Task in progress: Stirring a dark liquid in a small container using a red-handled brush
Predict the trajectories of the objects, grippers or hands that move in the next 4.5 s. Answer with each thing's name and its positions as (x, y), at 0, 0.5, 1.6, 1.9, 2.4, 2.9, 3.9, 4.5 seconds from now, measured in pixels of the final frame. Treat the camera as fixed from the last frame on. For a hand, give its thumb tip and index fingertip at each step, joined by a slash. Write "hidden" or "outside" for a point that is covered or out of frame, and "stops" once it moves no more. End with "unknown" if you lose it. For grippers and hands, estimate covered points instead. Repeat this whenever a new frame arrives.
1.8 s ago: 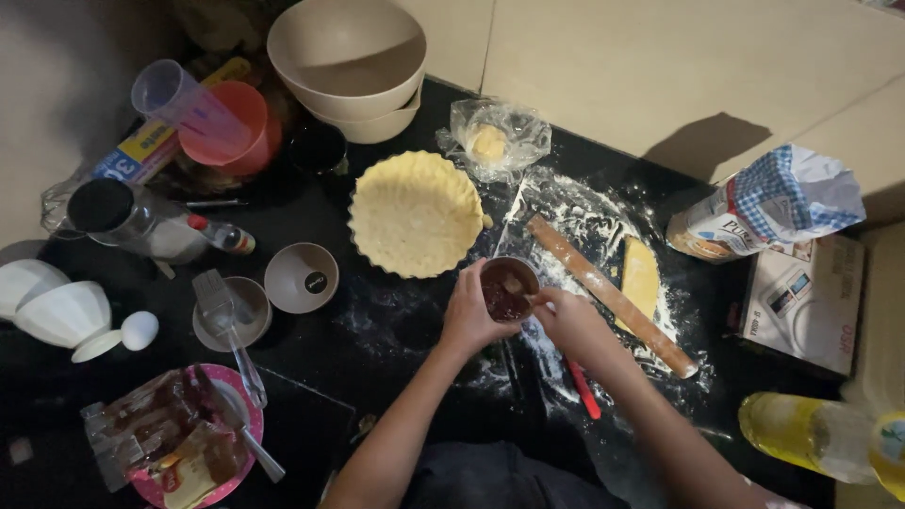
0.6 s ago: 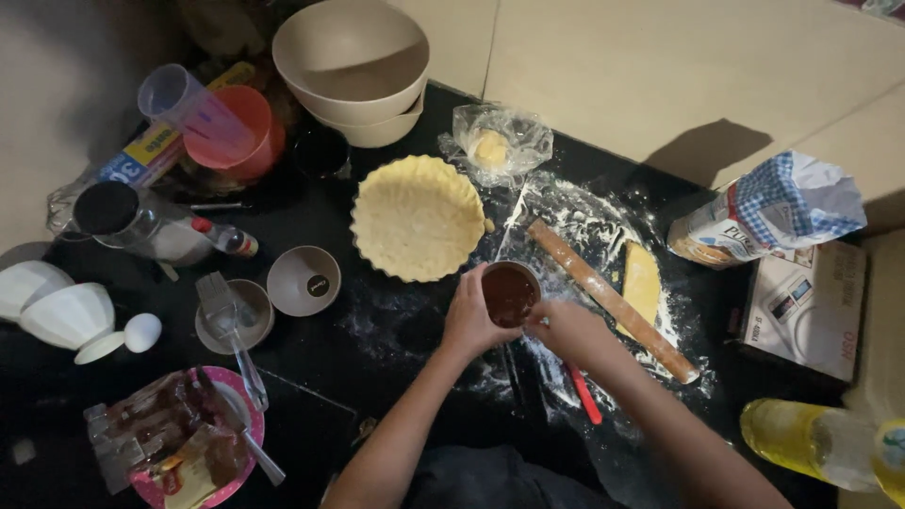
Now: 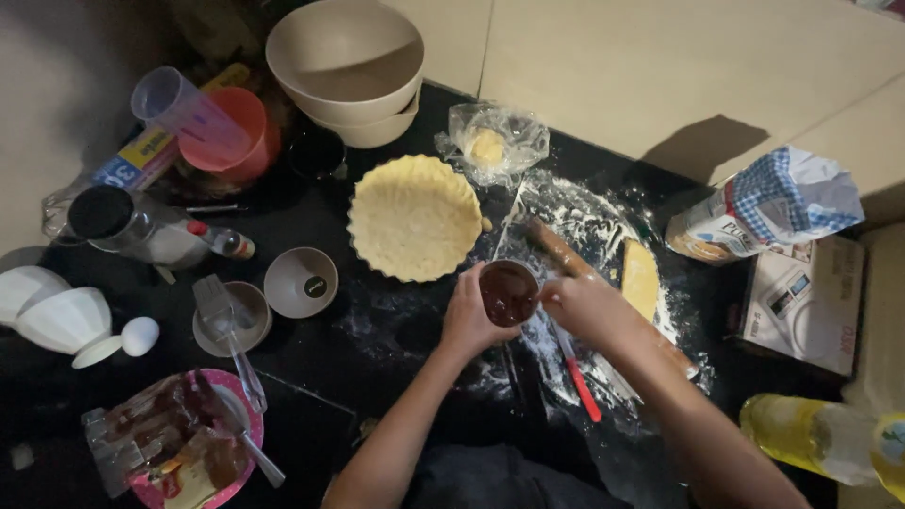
right hand: (544, 301)/(538, 303) (555, 284)/(564, 300) (539, 316)/(531, 319) (535, 324)/(526, 327) (531, 323)/(524, 324) (536, 325)/(530, 329) (538, 317)/(534, 322) (529, 300)/(530, 306)

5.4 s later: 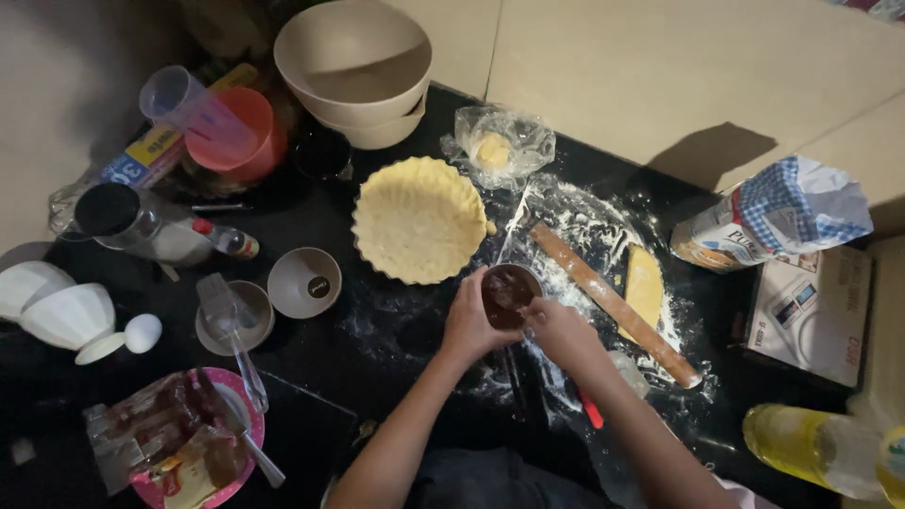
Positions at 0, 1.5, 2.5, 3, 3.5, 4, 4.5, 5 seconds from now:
red-handled brush: (527, 311) (535, 326) (536, 298) (538, 294) (533, 308) (538, 310) (529, 310) (526, 319)
left hand: (520, 337)/(484, 267) (523, 335)/(484, 267) (526, 341)/(466, 261) (516, 339)/(496, 255) (524, 335)/(480, 252) stops
right hand: (522, 319)/(519, 320) (526, 332)/(522, 333) (538, 317)/(533, 309) (546, 309)/(548, 307) (531, 322)/(523, 318) (541, 322)/(526, 321) (535, 325)/(525, 324) (531, 334)/(523, 334)

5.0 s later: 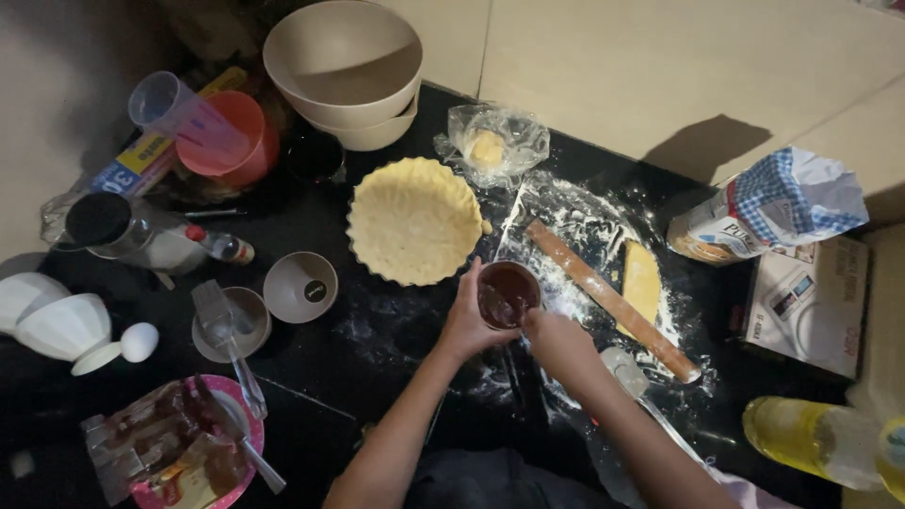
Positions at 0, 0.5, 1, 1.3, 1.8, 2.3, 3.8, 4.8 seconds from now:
red-handled brush: (523, 318) (531, 316) (524, 308) (536, 306) (530, 309) (537, 302) (539, 308) (544, 310)
left hand: (521, 332)/(476, 255) (519, 331)/(476, 255) (519, 333)/(478, 257) (519, 334)/(477, 257) (520, 334)/(476, 257) (520, 331)/(476, 257) (491, 320)/(484, 295) (488, 312)/(483, 292)
right hand: (528, 333)/(521, 333) (536, 323)/(531, 330) (533, 318)/(518, 322) (539, 313)/(531, 319) (533, 311)/(527, 314) (536, 307)/(527, 306) (541, 332)/(533, 318) (548, 316)/(541, 315)

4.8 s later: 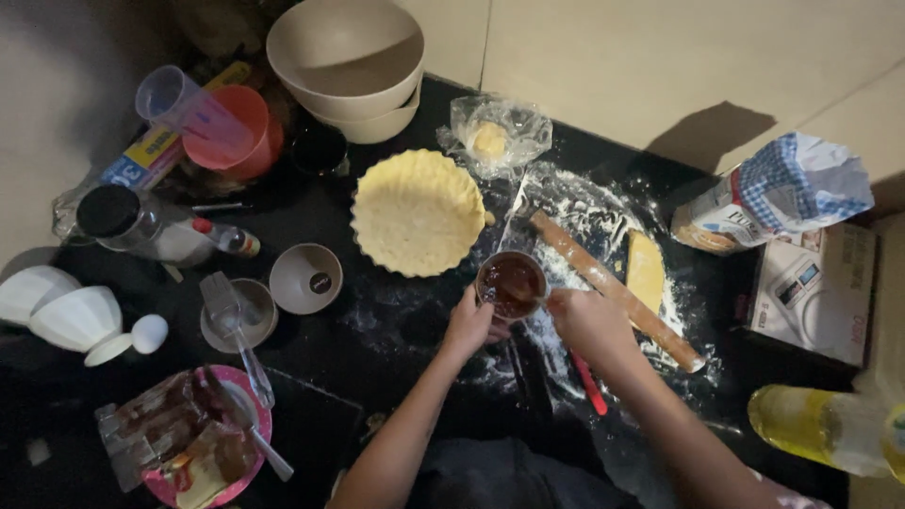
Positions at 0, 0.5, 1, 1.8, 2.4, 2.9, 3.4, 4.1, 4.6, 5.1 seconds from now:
red-handled brush: (546, 301) (534, 295) (534, 299) (530, 301) (540, 294) (535, 296) (536, 295) (531, 295) (533, 288) (540, 293)
left hand: (489, 304)/(485, 283) (490, 306)/(485, 284) (489, 307)/(480, 283) (491, 303)/(485, 281) (500, 303)/(488, 278) (485, 296)/(470, 275) (477, 291)/(474, 268) (473, 291)/(475, 266) (475, 272)/(478, 251) (476, 271)/(481, 249)
right hand: (549, 307)/(543, 306) (535, 299)/(529, 300) (530, 305)/(526, 304) (529, 309)/(523, 306) (534, 297)/(533, 298) (533, 301)/(530, 300) (540, 301)/(543, 301) (528, 300)/(528, 298) (533, 293)/(528, 297) (536, 298)/(533, 300)

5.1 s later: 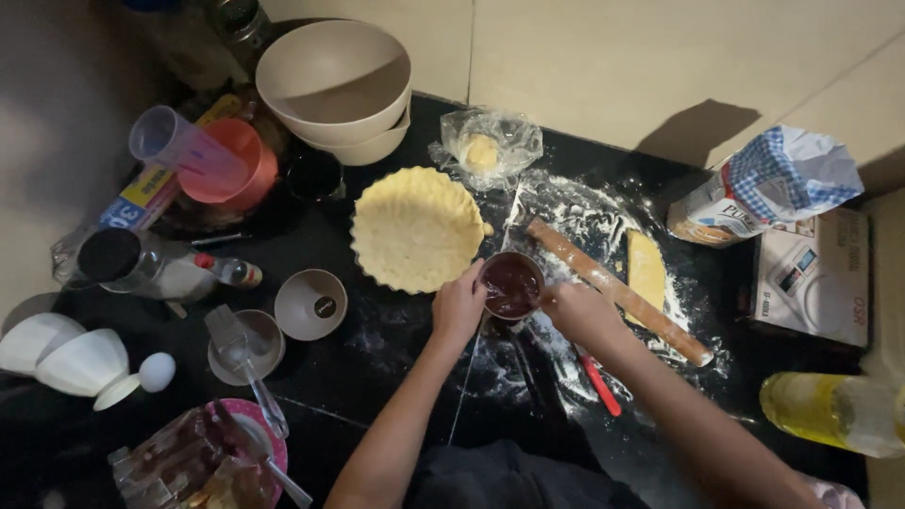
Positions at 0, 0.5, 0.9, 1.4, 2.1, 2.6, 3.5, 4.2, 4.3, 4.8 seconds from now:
left hand: (479, 283)/(482, 260) (477, 284)/(481, 260) (478, 283)/(484, 260) (479, 282)/(487, 258) (477, 284)/(484, 258) (480, 279)/(489, 257) (493, 302)/(486, 288) stops
right hand: (541, 305)/(538, 307) (543, 307)/(541, 308) (540, 305)/(540, 306) (538, 306)/(537, 304) (553, 303)/(551, 311) (560, 295)/(539, 241) (547, 309)/(544, 304) (533, 311)/(526, 313) (533, 319)/(528, 317) (536, 306)/(531, 308)

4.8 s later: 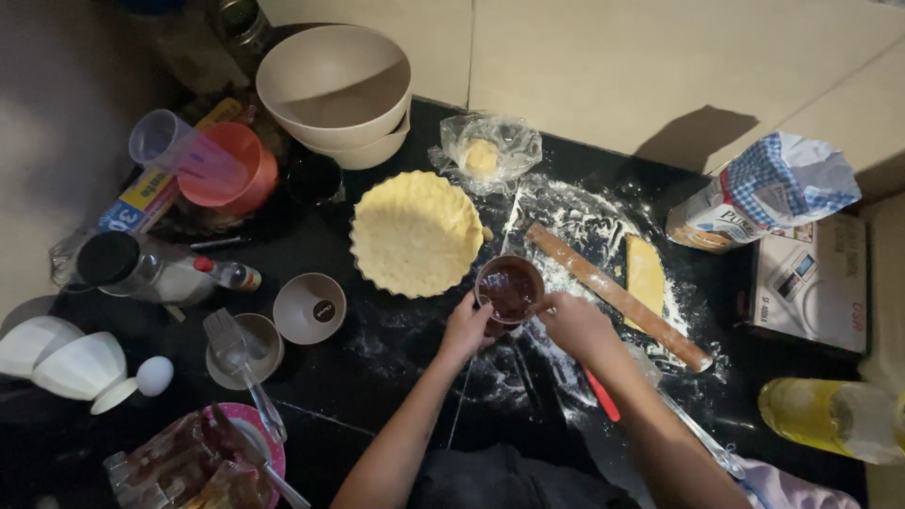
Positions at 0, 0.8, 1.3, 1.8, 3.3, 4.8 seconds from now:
red-handled brush: (542, 310) (544, 313) (546, 308) (542, 297) (557, 276) (566, 276)
right hand: (535, 311)/(530, 313) (537, 315)/(527, 317) (537, 309)/(529, 310) (533, 303)/(528, 301) (550, 281)/(558, 268) (552, 271)/(549, 274)

